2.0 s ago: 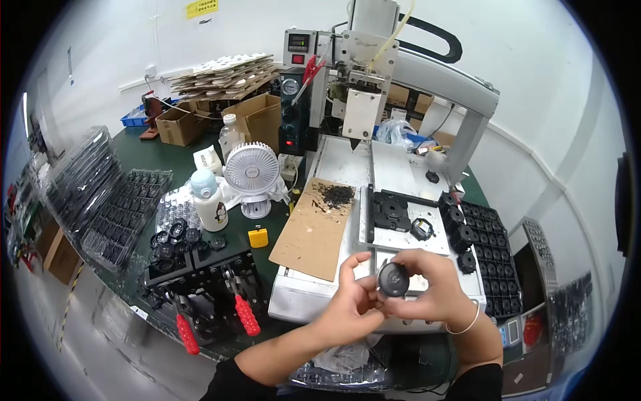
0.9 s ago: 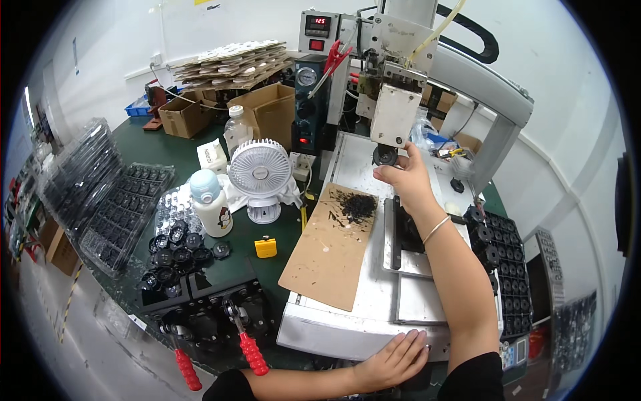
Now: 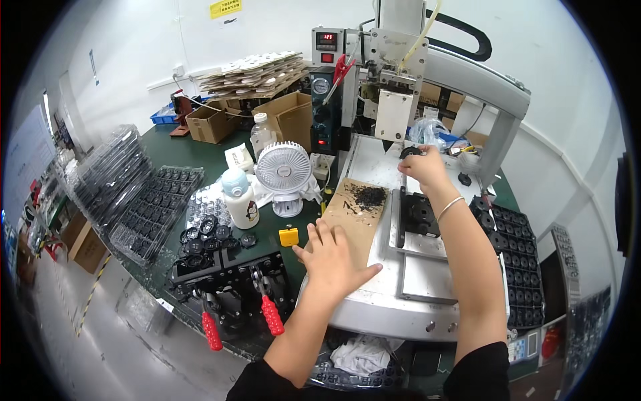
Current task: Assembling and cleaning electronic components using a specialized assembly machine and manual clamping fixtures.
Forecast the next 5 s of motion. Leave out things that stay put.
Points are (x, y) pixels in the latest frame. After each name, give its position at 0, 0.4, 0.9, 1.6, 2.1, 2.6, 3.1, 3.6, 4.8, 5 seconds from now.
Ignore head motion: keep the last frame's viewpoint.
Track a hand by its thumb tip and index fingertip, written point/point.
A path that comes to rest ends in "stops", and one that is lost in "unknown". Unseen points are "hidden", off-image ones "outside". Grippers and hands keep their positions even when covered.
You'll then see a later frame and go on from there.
round black watch case: (410, 154) (443, 161) (405, 162) (389, 154) stops
cardboard sheet with black residue: (351, 223) (346, 198) (350, 231) stops
left hand: (365, 260)/(334, 225) (358, 238)/(310, 211) (422, 333)/(416, 295) (414, 345)/(432, 325) stops
right hand: (402, 162)/(415, 149) (434, 170)/(448, 153) (399, 168)/(411, 151) (385, 165)/(395, 141) stops

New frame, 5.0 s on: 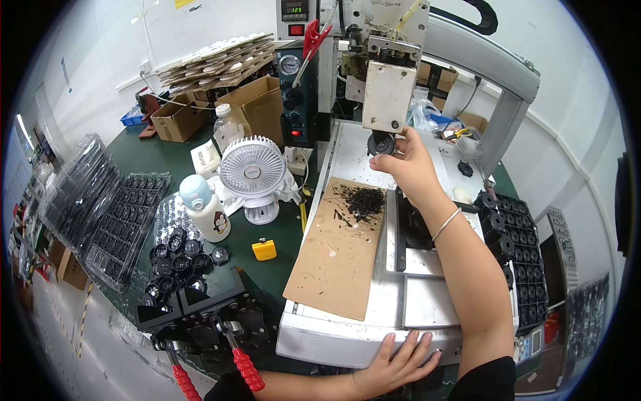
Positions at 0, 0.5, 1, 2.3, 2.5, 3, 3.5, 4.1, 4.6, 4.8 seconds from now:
round black watch case: (382, 144) (382, 145) (382, 149) (439, 303) (398, 376) (337, 388) outside outside outside outside
white wiping cloth: hidden hidden hidden hidden hidden (375, 365) (381, 392) outside outside outside
right hand: (375, 161)/(386, 131) (380, 158)/(387, 130) (381, 162)/(386, 133) (442, 325)/(449, 269) (407, 389)/(416, 360) (342, 389)/(351, 379) (397, 391)/(392, 382) outside outside outside

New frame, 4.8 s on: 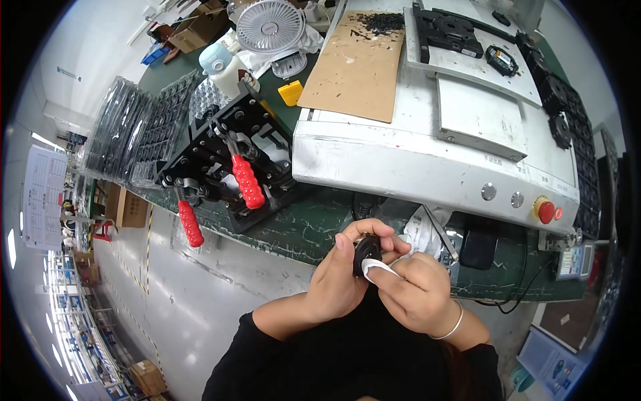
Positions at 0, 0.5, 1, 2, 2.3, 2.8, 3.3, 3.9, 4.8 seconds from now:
round black watch case: (367, 256) (364, 259) (362, 262) (375, 286) (350, 269) (390, 265) (445, 252) (508, 243) hidden
white wiping cloth: (377, 268) (379, 274) (433, 267) (419, 244) (441, 259) (438, 277) (430, 313) stops
left hand: (331, 231)/(388, 230) (331, 235)/(389, 240) (338, 214)/(398, 241) (360, 247)/(414, 263) (344, 231)/(399, 261) (377, 226)/(412, 229) (386, 275)/(399, 224) outside outside
right hand: (380, 283)/(373, 271) (383, 287)/(375, 277) (433, 264)/(424, 256) (436, 248)/(426, 232) (441, 255)/(442, 235) (389, 280)/(397, 235) (426, 286)/(448, 227) (498, 269)/(508, 233) (515, 237)/(506, 227)

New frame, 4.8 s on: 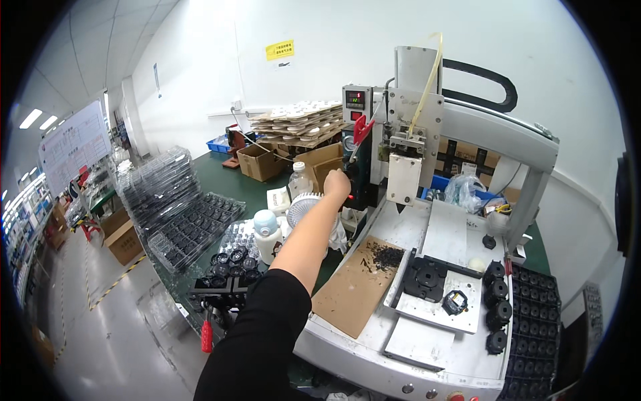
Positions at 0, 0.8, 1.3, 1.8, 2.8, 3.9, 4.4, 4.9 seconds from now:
round black watch case: hidden hidden hidden hidden hidden (471, 381) (427, 223) (408, 215)
left hand: (345, 181)/(345, 187) (352, 168)/(348, 175) (357, 176)/(347, 174) (353, 168)/(346, 175) (360, 175)/(350, 171) outside/(311, 397) outside/(422, 392) outside/(411, 391)
right hand: outside outside outside (425, 400)/outside outside/(424, 399) outside/(474, 360) (417, 229)/(429, 214) (400, 229)/(411, 202)

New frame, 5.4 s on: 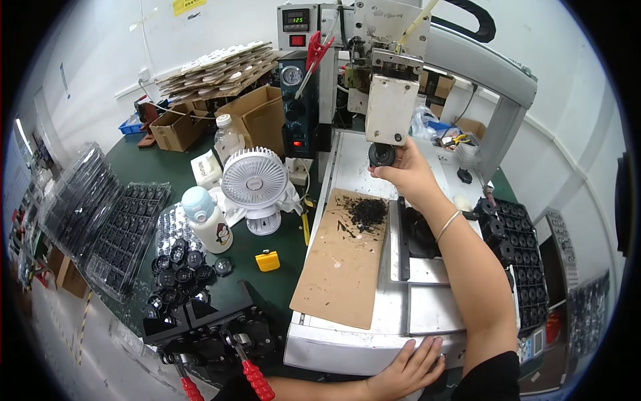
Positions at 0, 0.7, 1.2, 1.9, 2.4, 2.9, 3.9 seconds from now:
right hand: (376, 171)/(382, 136) (376, 173)/(382, 138) (379, 174)/(382, 138) (381, 179)/(381, 142) (378, 182)/(377, 147) (374, 182)/(373, 149) unknown

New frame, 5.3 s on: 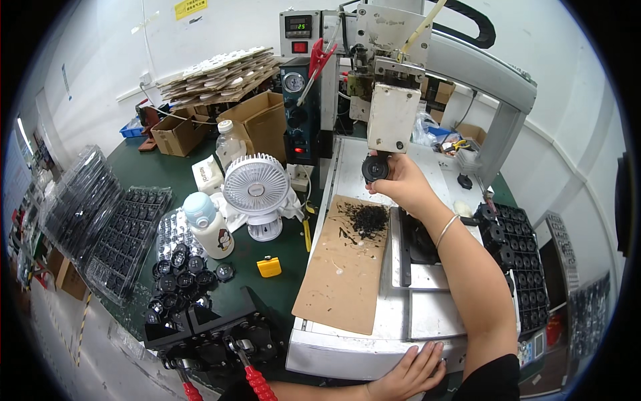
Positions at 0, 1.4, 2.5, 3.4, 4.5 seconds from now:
round black watch case: (375, 168) (378, 162) (430, 184) outside outside
left hand: (428, 381)/(437, 364) (428, 381)/(437, 364) (433, 387)/(448, 361) (293, 390)/(319, 387) outside/(321, 390)
right hand: (372, 184)/(373, 154) (374, 177)/(378, 150) (426, 198)/(432, 171) outside outside

